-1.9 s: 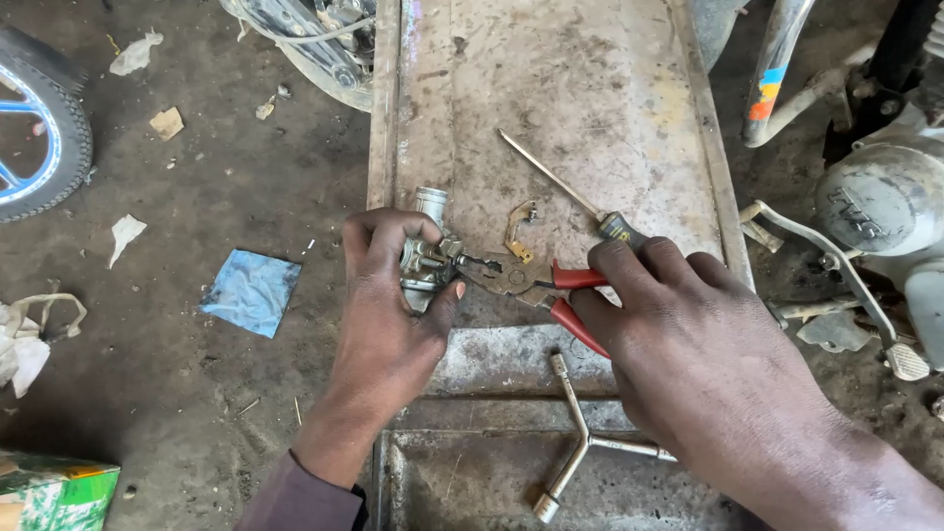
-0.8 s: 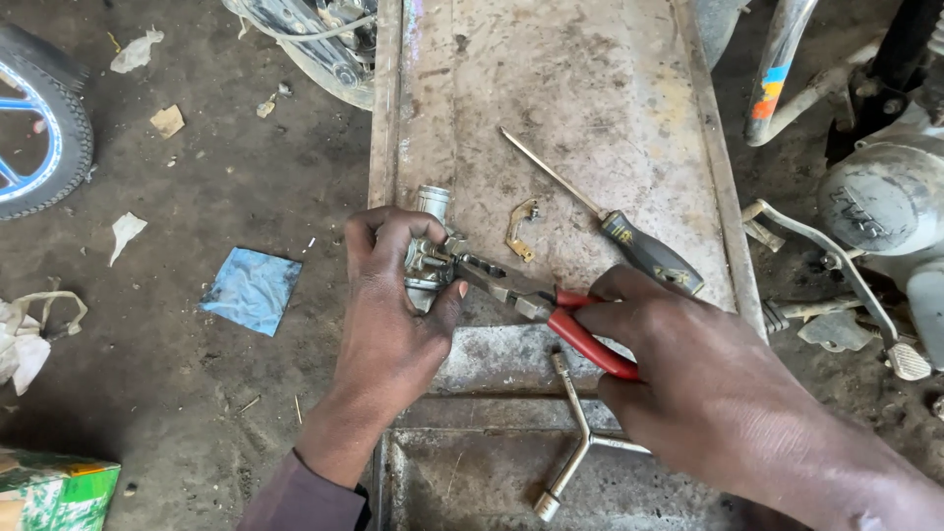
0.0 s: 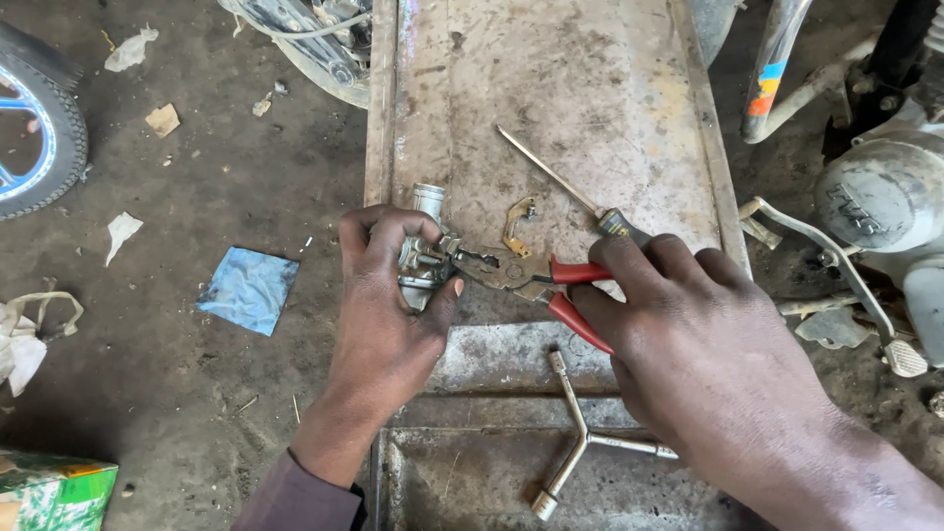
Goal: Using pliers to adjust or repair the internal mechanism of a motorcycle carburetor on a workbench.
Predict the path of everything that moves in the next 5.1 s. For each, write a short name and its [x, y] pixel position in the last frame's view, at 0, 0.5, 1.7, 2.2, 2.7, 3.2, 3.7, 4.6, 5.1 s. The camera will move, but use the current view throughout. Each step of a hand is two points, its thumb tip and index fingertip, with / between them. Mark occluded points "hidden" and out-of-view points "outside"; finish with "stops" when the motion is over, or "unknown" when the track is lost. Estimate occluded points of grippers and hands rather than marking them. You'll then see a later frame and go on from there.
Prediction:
red-handled pliers: [535, 283] [538, 287] [541, 282] [539, 281] [530, 303] [539, 284] stops
left hand: [454, 287]/[437, 243] [452, 285]/[436, 238] [457, 282]/[448, 234] [454, 281]/[449, 237] [452, 289]/[448, 243] [455, 284]/[450, 241] [457, 281]/[448, 236] [456, 282]/[451, 239] [459, 290]/[456, 238]
right hand: [639, 342]/[596, 311] [617, 375]/[592, 326] [658, 354]/[586, 302] [676, 375]/[587, 301] [608, 397]/[571, 388] [667, 361]/[589, 310] [658, 372]/[596, 324] [631, 369]/[590, 323] [661, 365]/[600, 322]

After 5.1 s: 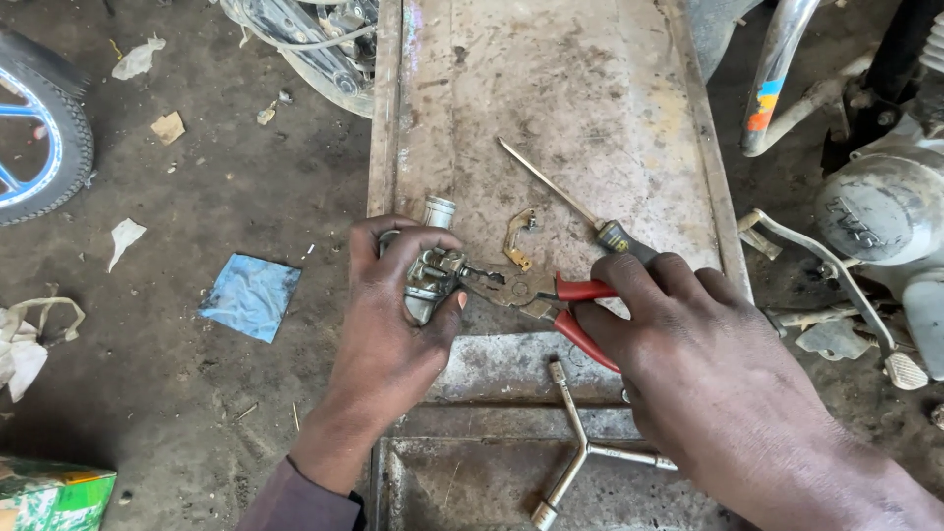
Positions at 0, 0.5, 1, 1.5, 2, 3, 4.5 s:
red-handled pliers: [543, 298] [542, 301] [534, 319] [541, 299] [534, 312] [543, 299] [536, 315]
right hand: [661, 376]/[601, 333] [621, 388]/[597, 352] [608, 410]/[568, 377] [627, 383]/[585, 326] [607, 402]/[556, 364] [629, 384]/[583, 330] [603, 407]/[554, 376]

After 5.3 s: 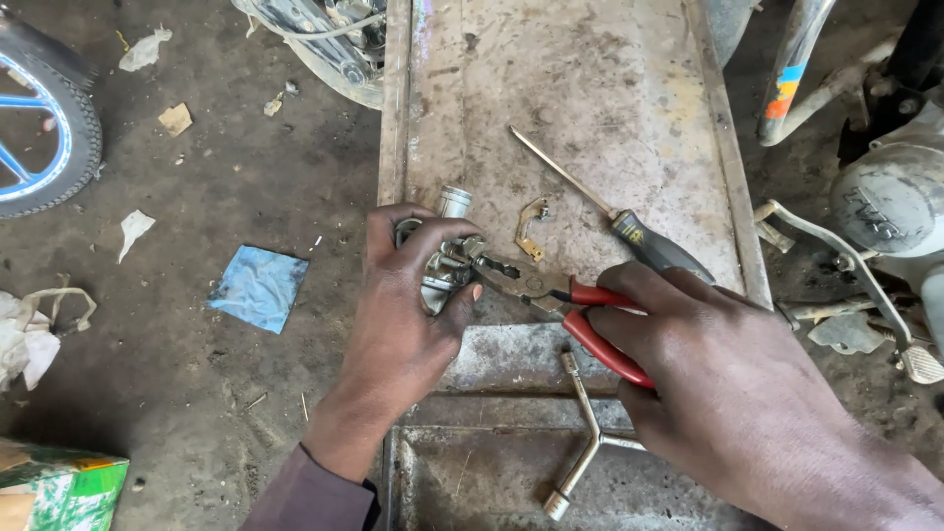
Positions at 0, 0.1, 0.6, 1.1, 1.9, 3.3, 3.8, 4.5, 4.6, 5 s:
right hand: [648, 377]/[599, 334] [633, 385]/[586, 342] [613, 399]/[607, 329] [645, 378]/[612, 325] [644, 377]/[597, 320] [634, 399]/[586, 334] [634, 413]/[616, 404] [645, 386]/[622, 372] [640, 386]/[611, 356] [648, 390]/[619, 371]

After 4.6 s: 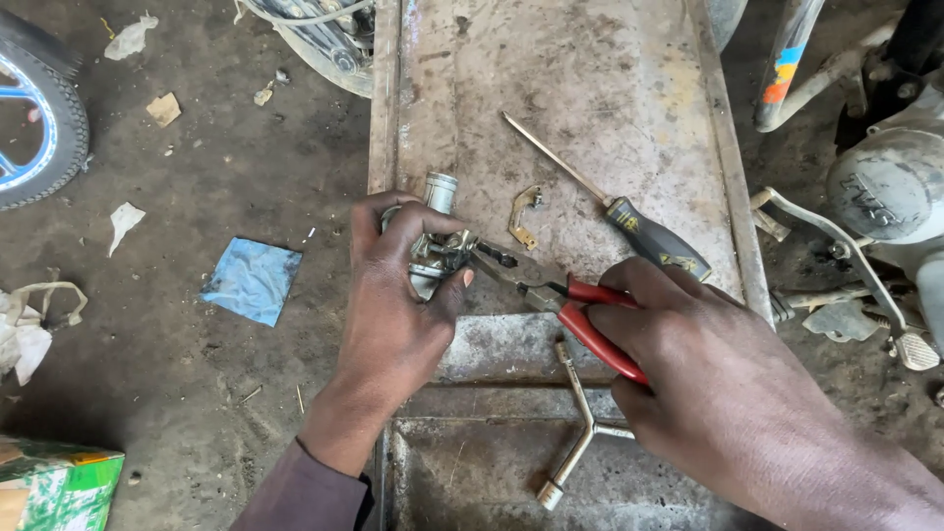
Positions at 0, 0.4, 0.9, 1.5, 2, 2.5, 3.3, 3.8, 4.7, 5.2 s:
right hand: [635, 378]/[605, 349] [642, 383]/[613, 363] [639, 383]/[606, 366] [625, 381]/[575, 373] [635, 370]/[600, 332] [641, 374]/[610, 357] [627, 372]/[595, 346] [632, 378]/[594, 354] [627, 377]/[579, 340] [630, 386]/[579, 367]

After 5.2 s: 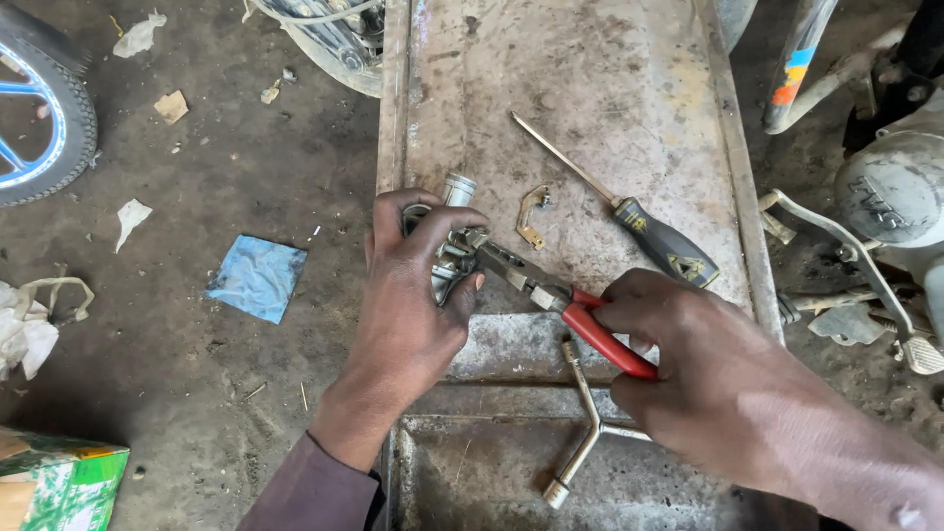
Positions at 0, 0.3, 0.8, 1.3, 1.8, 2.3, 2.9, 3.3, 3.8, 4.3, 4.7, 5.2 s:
right hand: [638, 387]/[588, 368] [611, 384]/[572, 361] [640, 374]/[614, 349] [614, 377]/[572, 370] [641, 376]/[595, 312] [619, 383]/[614, 318] [643, 372]/[589, 319] [611, 382]/[559, 357] [646, 374]/[598, 320] [614, 389]/[601, 324] [652, 381]/[583, 333] [638, 386]/[585, 365]

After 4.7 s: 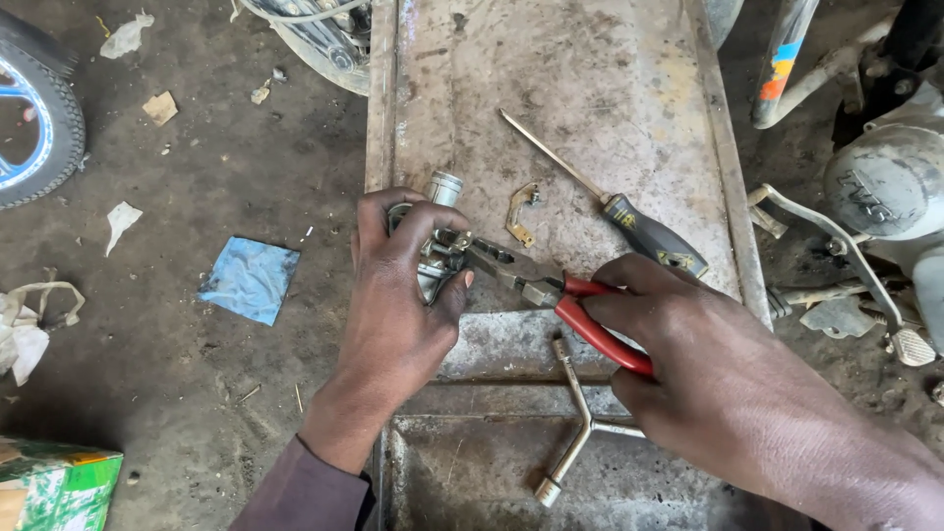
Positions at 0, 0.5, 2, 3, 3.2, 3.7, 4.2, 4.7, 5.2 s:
right hand: [643, 378]/[574, 331] [629, 383]/[576, 363] [628, 384]/[575, 349] [635, 378]/[596, 360] [633, 373]/[595, 354] [602, 382]/[577, 345] [623, 392]/[608, 383] [609, 384]/[581, 381] [635, 378]/[579, 326]

